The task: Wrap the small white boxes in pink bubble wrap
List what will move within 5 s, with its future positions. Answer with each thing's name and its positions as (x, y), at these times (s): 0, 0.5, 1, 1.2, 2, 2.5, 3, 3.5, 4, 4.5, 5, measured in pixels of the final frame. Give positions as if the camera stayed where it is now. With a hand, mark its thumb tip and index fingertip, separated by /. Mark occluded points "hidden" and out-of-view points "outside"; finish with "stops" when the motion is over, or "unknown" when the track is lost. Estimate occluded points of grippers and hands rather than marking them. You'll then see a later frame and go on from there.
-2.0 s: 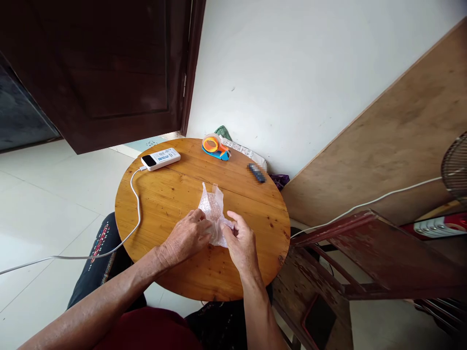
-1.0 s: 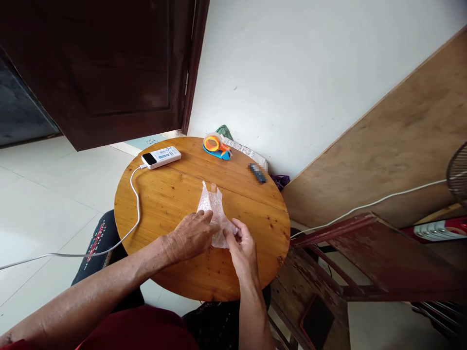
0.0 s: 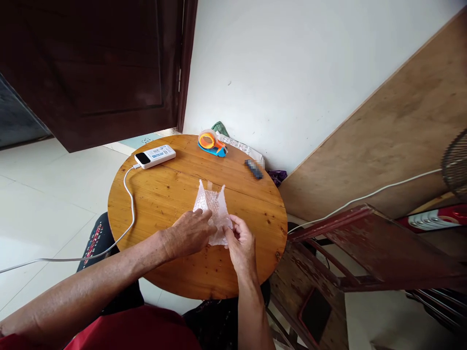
pink bubble wrap sheet: (212, 215) (207, 208) (204, 210) (205, 210) (209, 213) (208, 216) (209, 214) (210, 215) (209, 211) (209, 210) (206, 227)
left hand: (206, 234)/(209, 235) (205, 229)/(215, 210) (203, 228)/(203, 207) (206, 228)/(205, 209) (205, 234)/(207, 205) (203, 235)/(207, 201) (203, 236)/(207, 199) (202, 234)/(208, 199) (203, 235)/(218, 220) (203, 234)/(215, 220) (206, 231)/(203, 207)
right hand: (225, 224)/(225, 216) (213, 222)/(213, 212) (211, 232)/(210, 212) (215, 231)/(213, 213) (227, 212)/(222, 200) (216, 212)/(198, 201) (221, 197)/(214, 191) (217, 208)/(208, 202) (221, 198)/(223, 192) (210, 194)/(214, 197) (213, 230)/(206, 231)

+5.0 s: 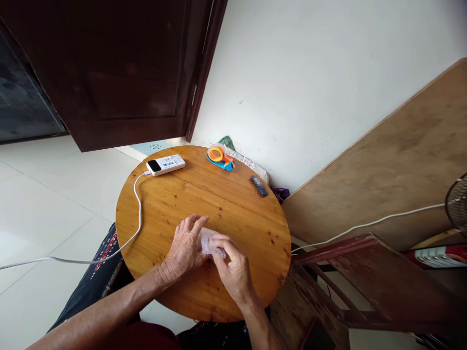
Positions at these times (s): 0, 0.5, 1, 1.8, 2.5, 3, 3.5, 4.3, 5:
pink bubble wrap sheet: (210, 242) (206, 250) (215, 222) stops
left hand: (209, 246)/(208, 221) (197, 249)/(211, 233) (212, 213)/(209, 214) (216, 218)/(212, 197) (210, 221)/(214, 203) (210, 218)/(214, 200) (212, 213)/(214, 205) (209, 219)/(213, 202) (209, 219)/(214, 203)
right hand: (218, 246)/(211, 246) (218, 258)/(206, 248) (216, 215)/(215, 209) (220, 217)/(222, 202) (223, 207)/(224, 201) (223, 209)/(224, 201) (219, 218)/(216, 207) (224, 217)/(220, 205) (221, 216)/(218, 208)

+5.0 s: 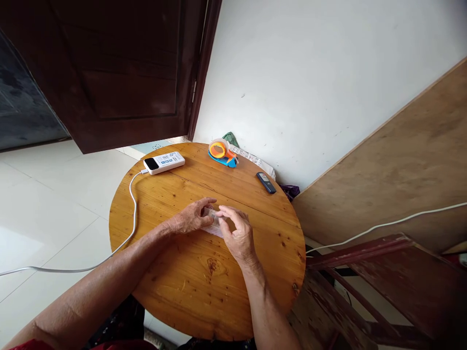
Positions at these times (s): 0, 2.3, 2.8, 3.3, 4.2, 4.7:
right hand: (224, 216)/(220, 207) (235, 209)/(234, 207) (235, 209)/(233, 206) (231, 213)/(227, 210) (228, 203)/(226, 206) (236, 182)/(235, 185)

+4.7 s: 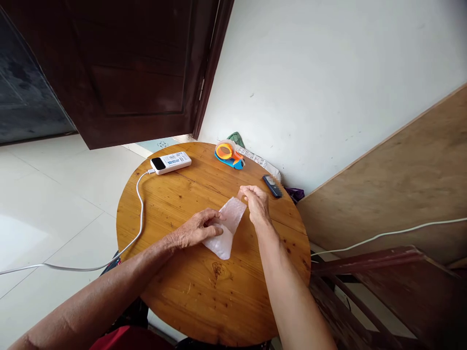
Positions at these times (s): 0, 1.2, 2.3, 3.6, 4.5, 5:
pink bubble wrap sheet: (225, 227) (229, 225) (231, 222) (224, 244) stops
small white box: hidden hidden hidden (220, 230) (277, 243) (277, 243)
left hand: (220, 230)/(225, 218) (222, 226)/(219, 207) (215, 223)/(220, 206) (216, 258)/(214, 217) (224, 274)/(219, 230) (225, 272)/(218, 229)
right hand: (242, 186)/(241, 188) (245, 216)/(240, 216) (251, 215)/(246, 215) (253, 213)/(254, 206) (276, 246)/(288, 230) (232, 232)/(232, 218)

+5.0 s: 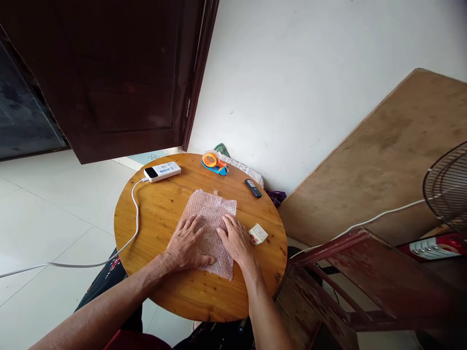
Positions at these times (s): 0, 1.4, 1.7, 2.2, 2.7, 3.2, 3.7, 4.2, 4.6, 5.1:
pink bubble wrap sheet: (208, 233) (208, 233) (208, 233) (208, 233) (208, 233) (208, 233) (211, 233) (217, 217) (217, 216) (217, 220)
small white box: (258, 234) (256, 234) (224, 221) (216, 222) (214, 225) (212, 225) (213, 225) hidden hidden hidden
left hand: (215, 263)/(208, 226) (224, 277)/(222, 244) (225, 277)/(224, 243) (194, 236)/(199, 222) (195, 237)/(198, 222) (185, 258)/(199, 246) (191, 245)/(193, 251) (203, 214)/(205, 214) (208, 218)/(211, 204) (208, 220)/(214, 211)
right hand: (220, 229)/(220, 216) (255, 240)/(259, 234) (227, 228)/(229, 219) (217, 231)/(220, 215) (215, 233)/(216, 219) (214, 233)/(216, 219) (214, 232)/(217, 218) (221, 230)/(223, 216) (221, 219)/(223, 223) (219, 223)/(221, 227)

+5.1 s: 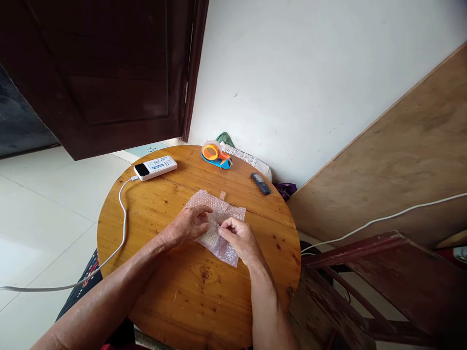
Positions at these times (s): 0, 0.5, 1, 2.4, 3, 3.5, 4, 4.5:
pink bubble wrap sheet: (215, 227) (215, 228) (210, 218) (218, 221) (221, 227) (217, 229) (211, 226) (209, 219)
left hand: (205, 225)/(213, 213) (208, 225)/(214, 217) (202, 223)/(205, 215) (204, 241)/(206, 240) (208, 238)/(209, 231) (210, 243)/(210, 238) (209, 242)/(214, 232) (205, 247)/(213, 228)
right hand: (219, 228)/(221, 233) (231, 220)/(228, 223) (208, 239)/(205, 232) (217, 239)/(211, 220) (229, 237)/(240, 224) (224, 232)/(231, 218) (220, 240)/(214, 223) (212, 252)/(206, 224)

